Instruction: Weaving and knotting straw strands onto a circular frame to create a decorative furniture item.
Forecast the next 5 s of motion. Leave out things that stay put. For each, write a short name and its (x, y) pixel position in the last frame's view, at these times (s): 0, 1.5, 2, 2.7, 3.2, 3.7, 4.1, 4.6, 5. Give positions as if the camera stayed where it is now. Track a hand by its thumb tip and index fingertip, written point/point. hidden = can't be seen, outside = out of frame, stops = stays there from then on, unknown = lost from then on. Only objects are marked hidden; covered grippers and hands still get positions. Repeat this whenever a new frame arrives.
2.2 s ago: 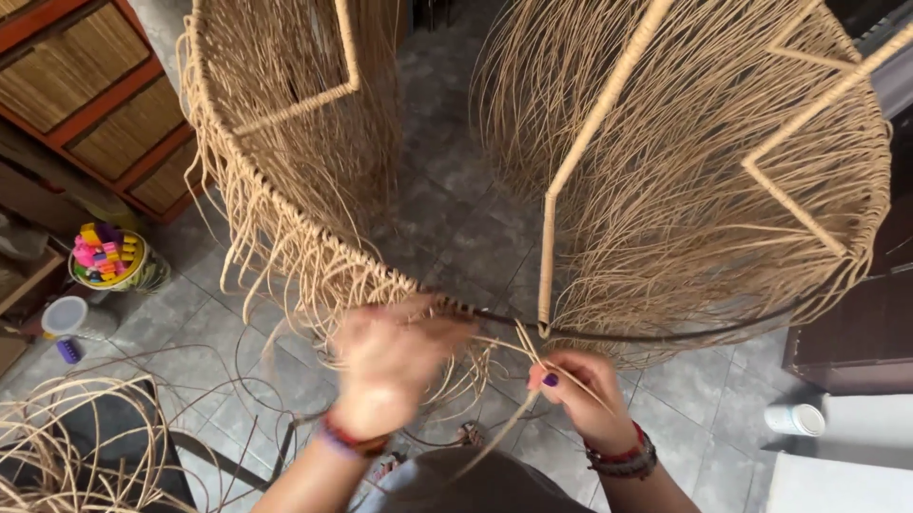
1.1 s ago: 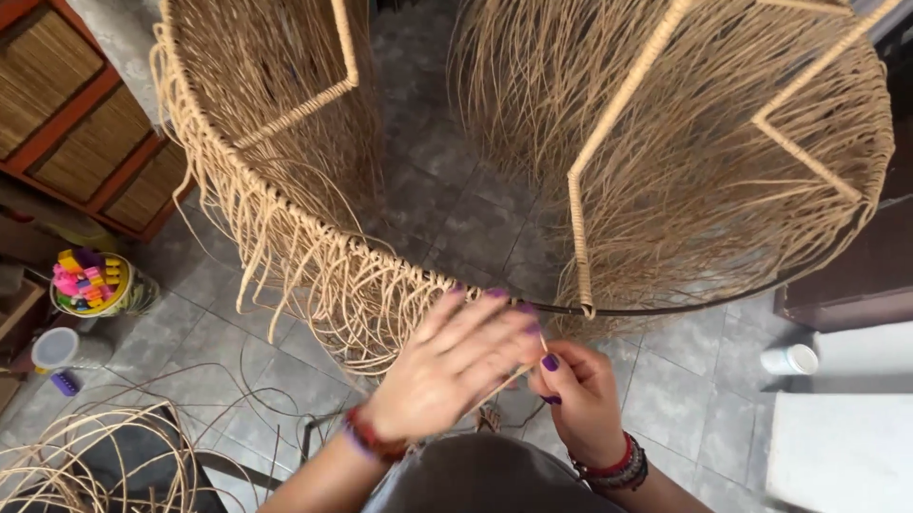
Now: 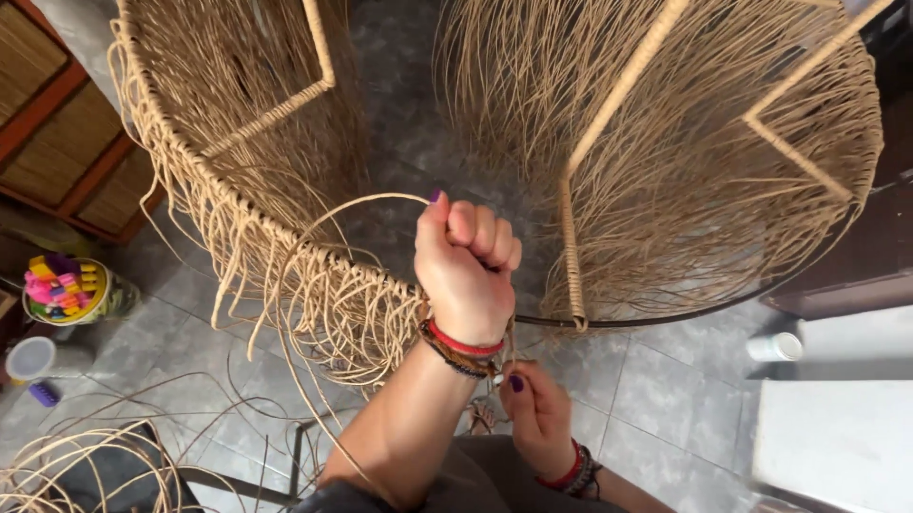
long tan straw strand: (407, 200) (518, 327) (515, 321) hidden hidden hidden hidden hidden hidden
left hand: (446, 197)/(457, 252) (522, 389)/(530, 386) (522, 380)/(516, 323) outside outside outside outside outside outside
right hand: (519, 378)/(502, 379) (543, 317)/(541, 313) (558, 309)/(551, 265) outside outside outside outside outside outside

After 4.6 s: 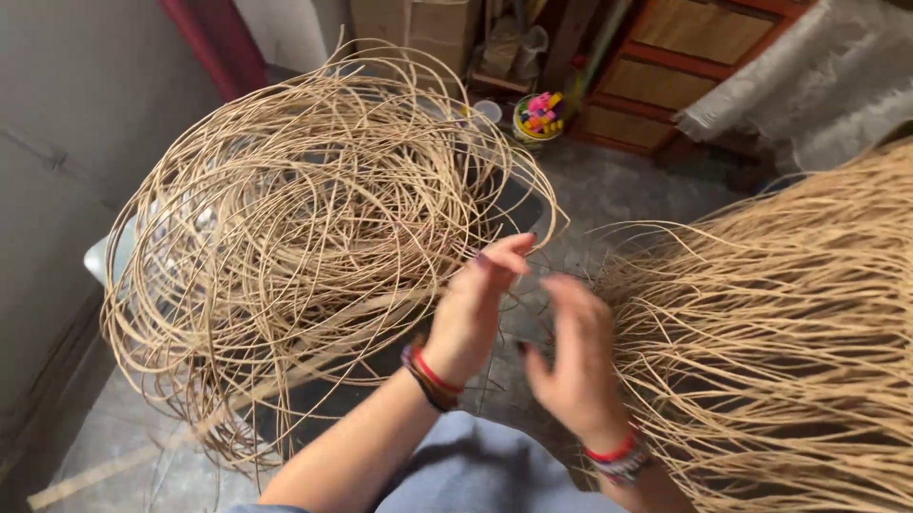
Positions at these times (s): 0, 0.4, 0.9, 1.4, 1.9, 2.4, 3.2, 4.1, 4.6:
long tan straw strand: (464, 278) (506, 296) (458, 287) (425, 288) (412, 292) (463, 302) (548, 339) outside outside
left hand: (484, 258)/(522, 269) (367, 208)/(396, 220) (333, 204)/(360, 221) (362, 234)/(389, 247) (330, 244)/(360, 255) (369, 241)/(386, 267) (490, 248)/(506, 281) outside outside
right hand: (531, 335)/(549, 288) (578, 338)/(571, 333) (541, 329)/(531, 333) (503, 318)/(490, 315) (505, 322)/(491, 320) (517, 314)/(505, 336) (602, 395)/(579, 402) outside outside

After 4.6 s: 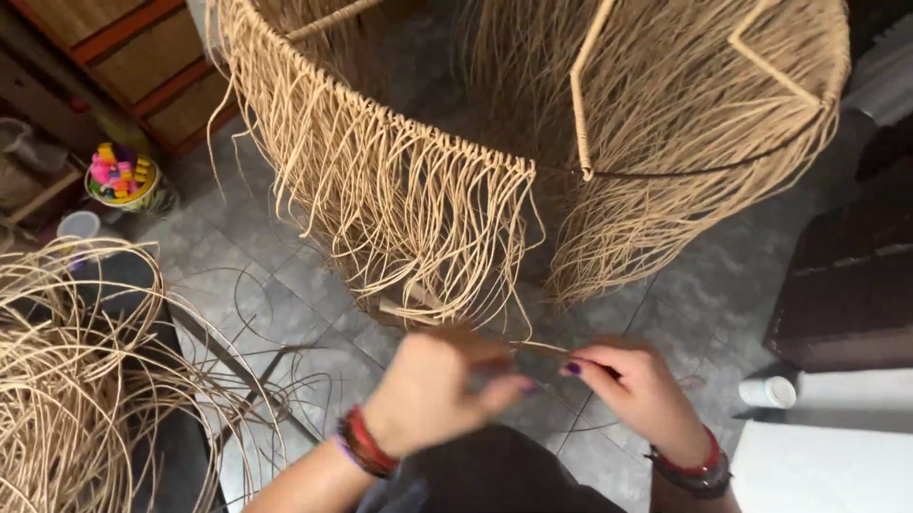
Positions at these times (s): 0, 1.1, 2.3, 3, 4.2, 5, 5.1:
long tan straw strand: (536, 346) (508, 308) (509, 309) (539, 259) (564, 194) (512, 138) (483, 129)
left hand: (525, 379)/(505, 363) (445, 316)/(459, 289) (505, 327)/(518, 278) (487, 254)/(502, 242) (564, 230)/(565, 246) (564, 160)/(562, 148) (535, 162)/(553, 167)
right hand: (578, 362)/(564, 368) (599, 336)/(590, 336) (523, 313)/(521, 322) (588, 268)/(584, 284) (570, 207)/(585, 159) (588, 216)/(580, 211) (581, 221)/(569, 222)

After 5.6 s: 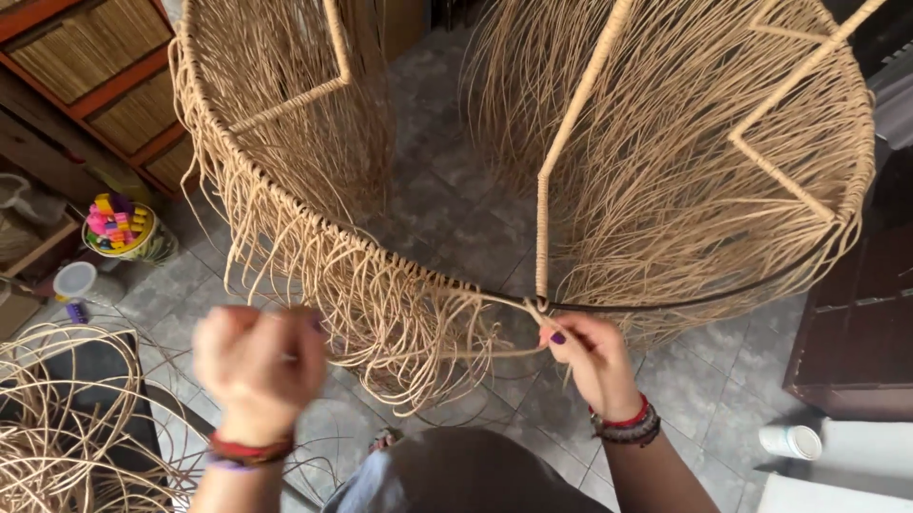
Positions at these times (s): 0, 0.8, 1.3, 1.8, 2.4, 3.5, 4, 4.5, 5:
long tan straw strand: (499, 321) (524, 336) (503, 314) (490, 314) (405, 215) (445, 306) (429, 308) (460, 303) hidden
left hand: (308, 319)/(319, 321) (453, 313)/(478, 308) (444, 315)/(475, 292) (428, 306)/(445, 286) (435, 209)/(441, 273) (406, 368)/(432, 399) (427, 356)/(437, 372) (445, 391)/(483, 348) outside/(233, 482)
right hand: (548, 335)/(540, 347) (537, 337)/(529, 349) (508, 328)/(487, 335) (508, 326)/(488, 324) (492, 323)/(495, 320) (462, 381)/(459, 361) (472, 303)/(479, 300) (507, 292)/(496, 271) (301, 494)/(267, 495)

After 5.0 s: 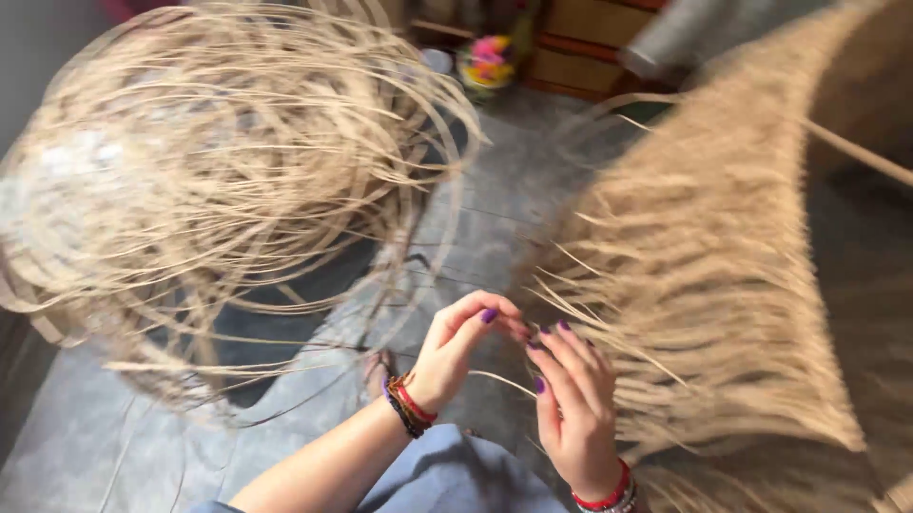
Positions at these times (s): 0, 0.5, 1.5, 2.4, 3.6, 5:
long tan straw strand: hidden hidden (412, 198) (375, 155) (308, 142) (253, 127)
left hand: (493, 311)/(517, 314) (280, 212)/(312, 212) (336, 122)/(355, 127) (336, 138)/(364, 149) (191, 95)/(213, 88) (143, 108)/(169, 98)
right hand: (547, 379)/(530, 351) (410, 230)/(408, 195) (496, 249)/(490, 266) (458, 189)/(436, 187) (396, 185)/(396, 207) (344, 176)/(350, 202)

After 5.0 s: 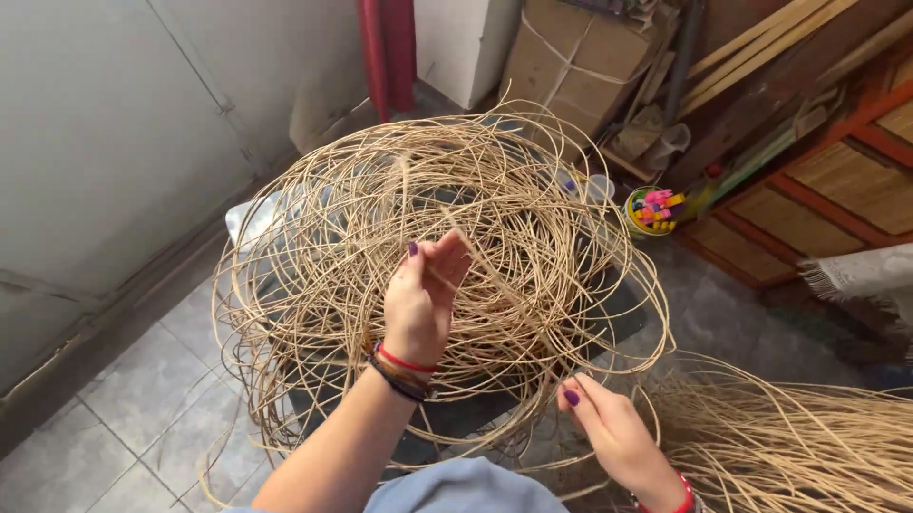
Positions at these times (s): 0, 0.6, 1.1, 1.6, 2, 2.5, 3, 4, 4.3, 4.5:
long tan straw strand: (506, 299) (492, 302) (476, 318) (502, 344) (541, 400) outside outside outside outside outside
left hand: (424, 246)/(451, 250) (464, 270)/(482, 276) (439, 263)/(457, 238) (457, 279)/(484, 265) (495, 280)/(518, 278) outside outside outside outside outside
right hand: (568, 381)/(559, 402) (521, 361)/(503, 365) (535, 405)/(519, 411) (550, 451)/(534, 456) outside/(587, 495) outside outside outside outside outside

